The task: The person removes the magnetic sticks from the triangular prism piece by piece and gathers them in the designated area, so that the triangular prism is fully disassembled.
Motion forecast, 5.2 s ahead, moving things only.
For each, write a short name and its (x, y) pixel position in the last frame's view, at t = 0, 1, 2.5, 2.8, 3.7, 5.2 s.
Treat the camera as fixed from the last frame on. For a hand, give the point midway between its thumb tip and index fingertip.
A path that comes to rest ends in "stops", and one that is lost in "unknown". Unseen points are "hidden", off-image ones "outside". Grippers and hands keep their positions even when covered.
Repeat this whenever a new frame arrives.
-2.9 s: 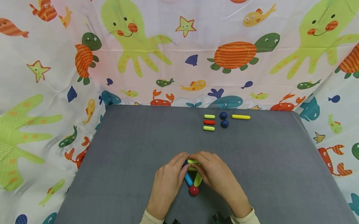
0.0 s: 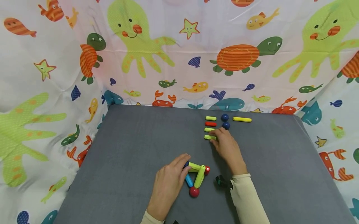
short red magnetic stick: hidden (210, 167) (213, 168) (213, 168) (218, 159) (210, 143)
right hand: (211, 137) (210, 166) (211, 170) (211, 169) (214, 160) (210, 143)

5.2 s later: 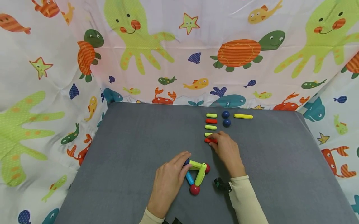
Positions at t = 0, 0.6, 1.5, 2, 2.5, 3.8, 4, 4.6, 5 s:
long lime-green magnetic stick: (200, 175) (200, 175) (201, 180) (212, 189) (209, 191) (227, 186) (235, 179) (240, 142) (239, 132)
right hand: (210, 141) (211, 145) (204, 178) (218, 189) (201, 191) (220, 184) (230, 177) (237, 142) (236, 132)

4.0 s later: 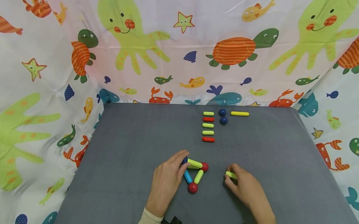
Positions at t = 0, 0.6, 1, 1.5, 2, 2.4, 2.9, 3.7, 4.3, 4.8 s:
long lime-green magnetic stick: (233, 175) (237, 139) (235, 129) (236, 123) (236, 122) (241, 122) stops
left hand: (191, 158) (190, 159) (190, 159) (189, 158) (189, 159) (189, 159) (190, 159) (186, 163) (183, 165) (182, 168)
right hand: (228, 174) (234, 139) (233, 130) (233, 124) (234, 123) (235, 115) (214, 124) (186, 153) (179, 161) (179, 161)

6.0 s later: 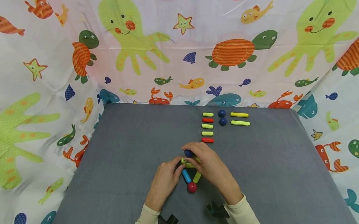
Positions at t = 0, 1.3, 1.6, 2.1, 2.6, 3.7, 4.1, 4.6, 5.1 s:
dark blue magnetic ball: (189, 152) (222, 136) (223, 133) (223, 132) (225, 132) stops
right hand: (185, 155) (218, 136) (221, 132) (221, 131) (223, 130) (197, 162) (198, 162) (201, 162) (202, 161)

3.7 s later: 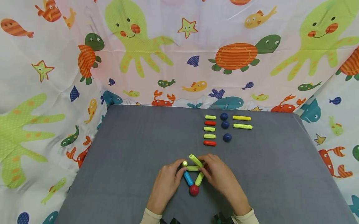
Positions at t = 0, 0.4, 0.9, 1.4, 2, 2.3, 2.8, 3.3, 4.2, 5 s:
long lime-green magnetic stick: (196, 161) (198, 162) (202, 161) (206, 160) (213, 157) (229, 150) (249, 139) (245, 137) stops
right hand: (200, 165) (201, 165) (203, 164) (205, 163) (213, 159) (231, 152) (253, 141) (248, 138) (240, 132) (188, 161)

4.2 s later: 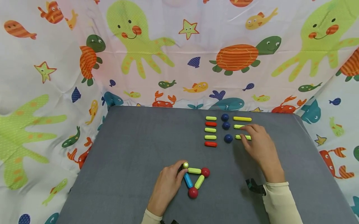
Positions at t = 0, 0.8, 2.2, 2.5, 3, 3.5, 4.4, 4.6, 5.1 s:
short lime-green magnetic stick: (186, 165) (185, 166) (191, 167) (190, 168) (197, 162) (210, 153) stops
right hand: (241, 133) (189, 162) (191, 167) (188, 167) (195, 163) (207, 154) (210, 151) stops

